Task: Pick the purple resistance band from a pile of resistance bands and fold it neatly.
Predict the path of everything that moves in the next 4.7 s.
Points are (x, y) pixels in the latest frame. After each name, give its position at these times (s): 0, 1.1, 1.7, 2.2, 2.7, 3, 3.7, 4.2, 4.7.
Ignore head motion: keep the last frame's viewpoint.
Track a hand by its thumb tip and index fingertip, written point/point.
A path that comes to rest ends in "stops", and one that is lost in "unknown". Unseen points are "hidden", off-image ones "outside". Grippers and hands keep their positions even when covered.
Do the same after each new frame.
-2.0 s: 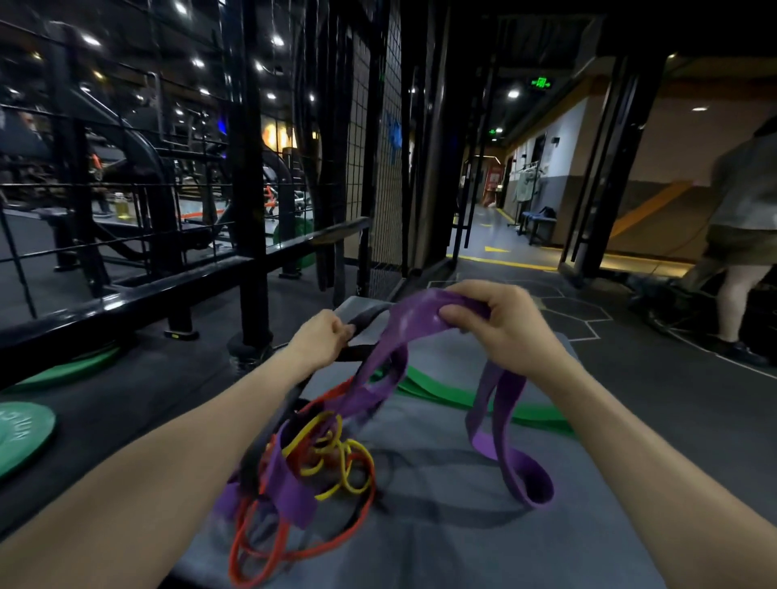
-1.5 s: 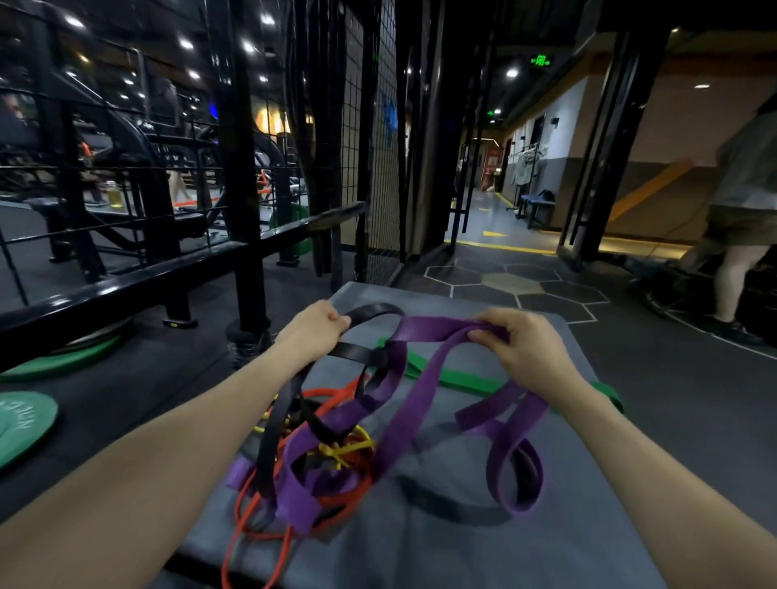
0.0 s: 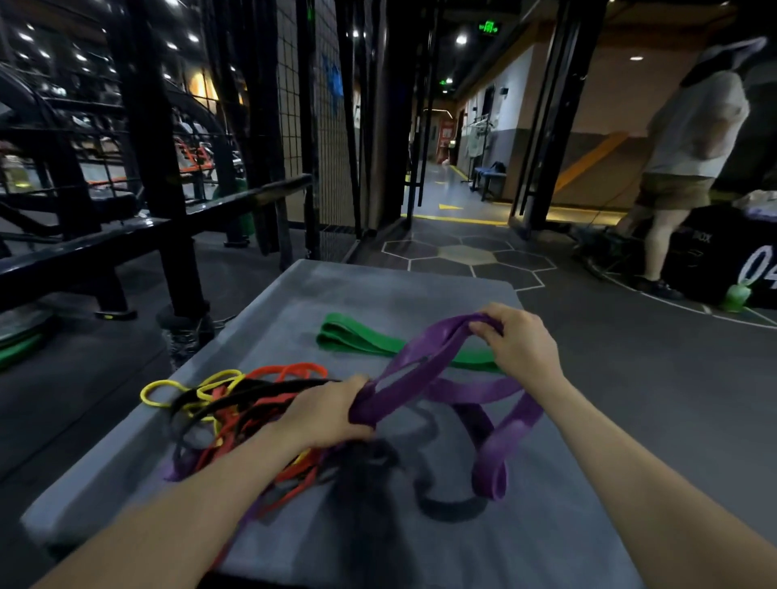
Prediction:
purple resistance band: (437, 352) (418, 446) (430, 357) (452, 375) (473, 414) (473, 425) (472, 420) (465, 455) (465, 453)
black resistance band: (249, 401) (224, 411) (236, 407) (247, 382) (248, 402) (260, 427) (295, 427) (271, 422) (270, 456)
red resistance band: (273, 431) (254, 486) (240, 470) (219, 469) (230, 476) (238, 481) (239, 450) stops
yellow resistance band: (200, 395) (210, 399) (251, 431) (232, 429) (275, 438) (282, 450) (250, 424) stops
left hand: (385, 432)/(369, 392) (356, 414)/(354, 376) (265, 333)/(270, 311) (233, 298)/(233, 297) (301, 341)/(272, 349) (340, 367)/(347, 371) (384, 395)/(384, 380) (372, 377)/(366, 378) (354, 380)/(352, 388)
right hand: (472, 320)/(474, 324) (383, 369)/(377, 372) (395, 262)/(379, 252) (459, 270)/(447, 266) (462, 323)/(456, 328) (450, 316)/(447, 328) (490, 307)/(477, 291) (427, 395)/(443, 325) (401, 392)/(397, 384)

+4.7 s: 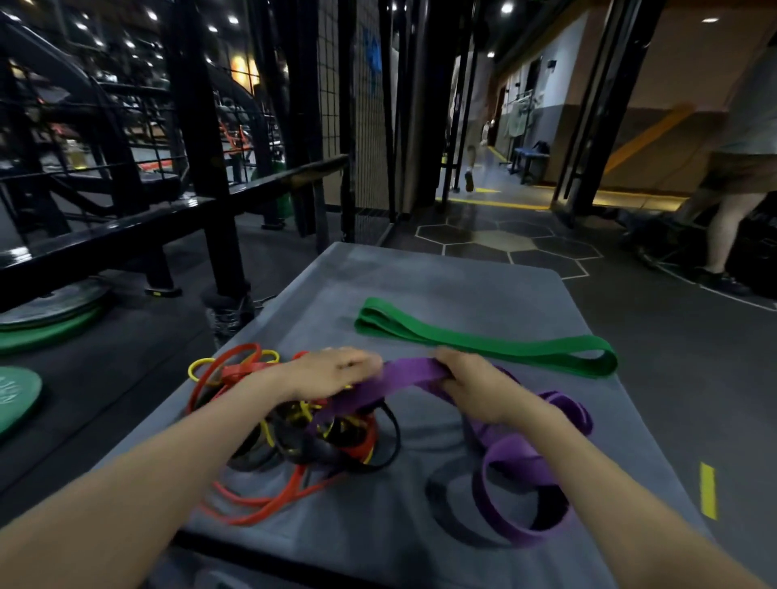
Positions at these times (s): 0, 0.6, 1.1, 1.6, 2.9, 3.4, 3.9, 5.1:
purple resistance band: (504, 443) (505, 428) (501, 432) (496, 446) (514, 404) (518, 421) (507, 431) (515, 431)
black resistance band: (303, 437) (295, 404) (317, 433) (304, 390) (330, 394) (307, 348) (330, 398) (293, 316)
red resistance band: (267, 437) (281, 440) (249, 417) (298, 450) (253, 422) (264, 436) (249, 453) (249, 453)
yellow resistance band: (285, 419) (298, 411) (255, 405) (292, 408) (279, 421) (294, 397) (276, 421) (277, 408)
left hand: (389, 365)/(384, 372) (294, 336)/(288, 337) (349, 383)/(350, 390) (331, 309)/(327, 327) (334, 375)/(328, 359) (285, 256)/(299, 254) (326, 433)/(337, 385) (324, 223)/(303, 225)
right hand: (436, 377)/(432, 369) (462, 314)/(455, 314) (462, 340)/(454, 339) (455, 372)/(456, 366) (482, 252)/(490, 266) (477, 290)/(498, 307) (449, 296)/(474, 317) (446, 289)/(473, 315)

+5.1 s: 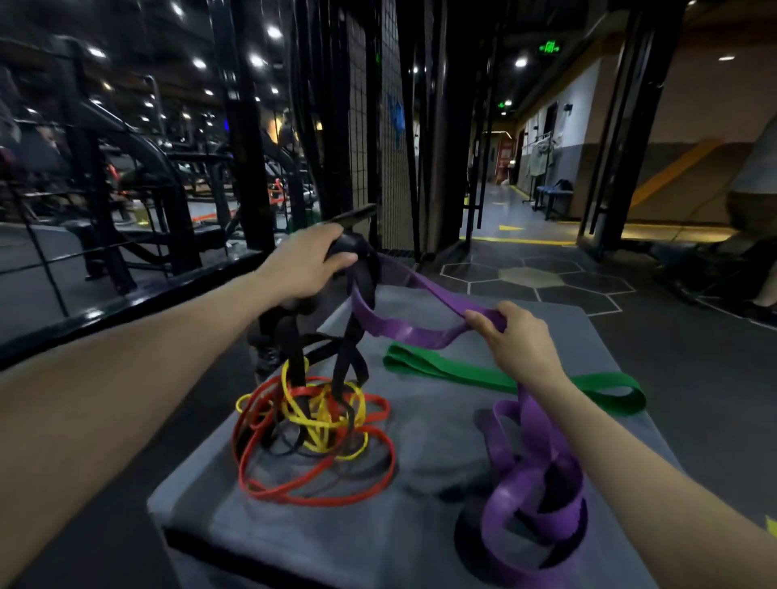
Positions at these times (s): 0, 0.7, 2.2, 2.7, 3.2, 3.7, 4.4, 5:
purple resistance band: (534, 443) (516, 402) (507, 486) (510, 470) (501, 450) (506, 469) (443, 432) (453, 437)
black resistance band: (328, 334) (294, 313) (304, 415) (322, 380) (303, 376) (341, 399) (324, 393) (338, 360)
left hand: (356, 252)/(338, 254) (281, 205)/(270, 210) (387, 447)/(379, 417) (374, 303)/(378, 302) (300, 283)/(301, 293) (329, 378)/(328, 367) (355, 357)/(358, 334) (259, 320)/(257, 337)
right hand: (466, 309)/(492, 334) (510, 291)/(535, 316) (471, 397)/(508, 421) (466, 383)/(498, 391) (481, 366)/(517, 372) (482, 420)/(514, 414) (382, 357)/(377, 354) (437, 320)/(439, 311)

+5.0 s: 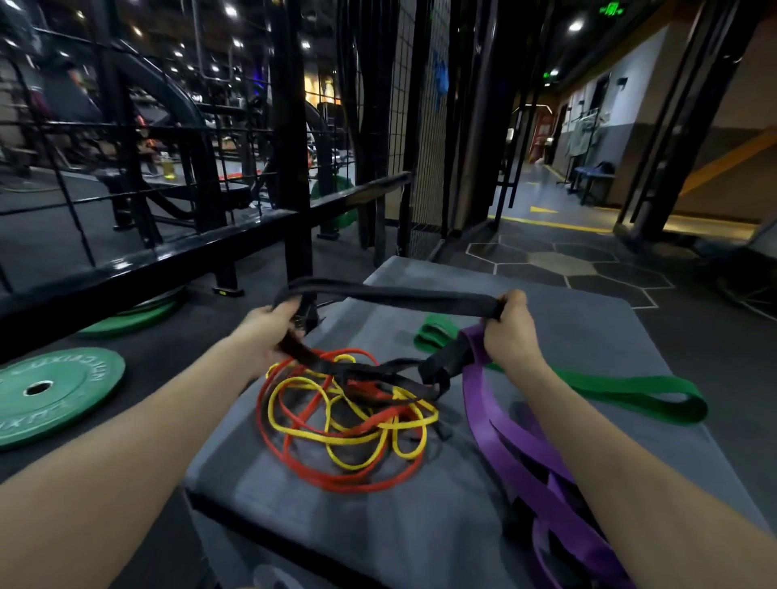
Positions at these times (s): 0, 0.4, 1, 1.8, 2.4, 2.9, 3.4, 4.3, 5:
purple resistance band: (504, 449) (507, 445) (523, 448) (522, 461) (508, 482) (507, 479) (509, 480) (508, 486) (504, 494)
black resistance band: (382, 352) (393, 305) (416, 344) (425, 375) (402, 324) (407, 339) (393, 331) (411, 338) (414, 349)
left hand: (300, 300)/(297, 318) (324, 202)/(310, 221) (346, 281)/(299, 288) (426, 406)/(420, 412) (348, 258)/(361, 278) (422, 310)/(409, 326) (399, 250)/(407, 282) (401, 356)/(380, 357) (364, 365)/(372, 361)
right hand: (495, 318)/(498, 308) (513, 314)/(514, 302) (517, 326)/(521, 325) (491, 345)/(486, 339) (472, 332)/(481, 333) (479, 333)/(482, 329) (459, 333)/(464, 336) (475, 341)/(473, 345) (486, 352)/(488, 352)

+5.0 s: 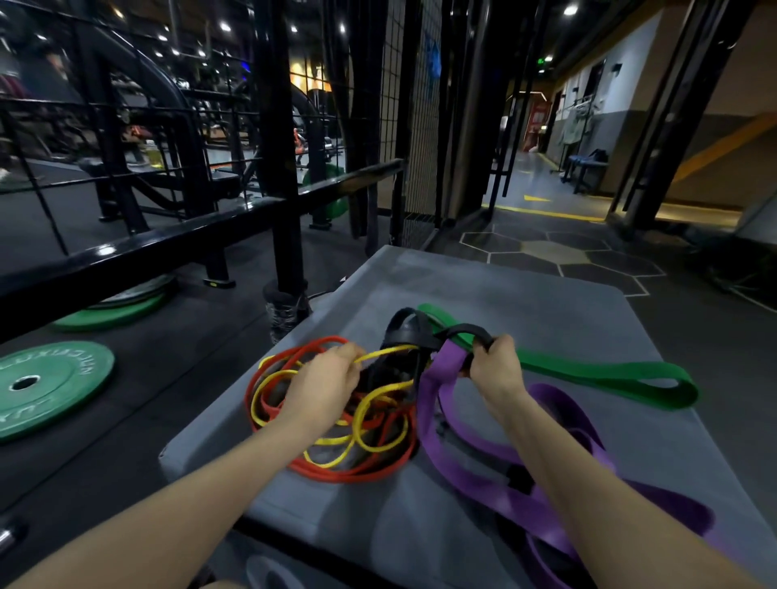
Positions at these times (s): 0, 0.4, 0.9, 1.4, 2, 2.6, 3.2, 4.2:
purple resistance band: (498, 486) (498, 484) (494, 488) (525, 475) (515, 473) (512, 469) (516, 474) (562, 482)
black resistance band: (407, 342) (404, 363) (402, 367) (438, 355) (397, 371) (403, 363) (372, 331) (322, 374)
yellow resistance band: (352, 413) (333, 407) (357, 484) stops
left hand: (355, 360)/(363, 355) (289, 367)/(301, 369) (362, 340)/(385, 320) (402, 343)/(397, 348) (411, 338)/(400, 288) (437, 304)/(428, 319) (375, 249)/(381, 265) (397, 404)/(408, 382)
right hand: (478, 344)/(481, 344) (480, 346)/(485, 348) (456, 348)/(461, 349) (499, 333)/(502, 339) (477, 335)/(483, 335) (437, 363)/(452, 336) (440, 370)/(439, 361) (498, 386)/(504, 391)

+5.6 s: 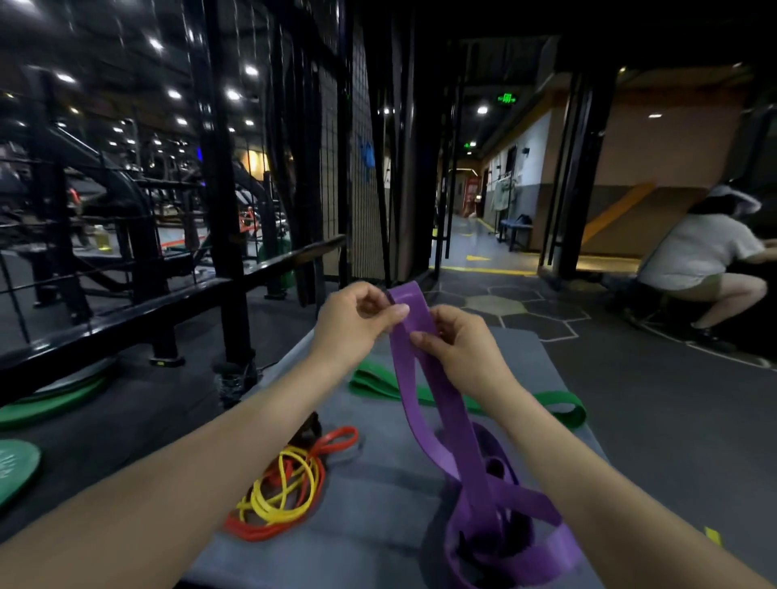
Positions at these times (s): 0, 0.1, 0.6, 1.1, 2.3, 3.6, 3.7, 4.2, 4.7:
purple resistance band: (461, 437) (462, 424) (434, 352) (458, 322) (489, 411) (485, 443) (493, 437) (482, 387) (488, 368)
left hand: (407, 306)/(391, 307) (410, 295)/(380, 281) (417, 197)/(433, 181) (365, 176)/(379, 153) (363, 247)/(373, 241) (468, 313)/(468, 303) (455, 330)/(452, 323) (482, 276)/(473, 256) (458, 245)/(462, 242)
right hand: (410, 337)/(407, 329) (413, 325)/(412, 320) (401, 285)/(426, 272) (431, 300)/(417, 302) (458, 375)/(463, 372) (487, 361)/(487, 365) (502, 341)/(494, 346) (481, 260)/(474, 259) (488, 298)/(482, 296)

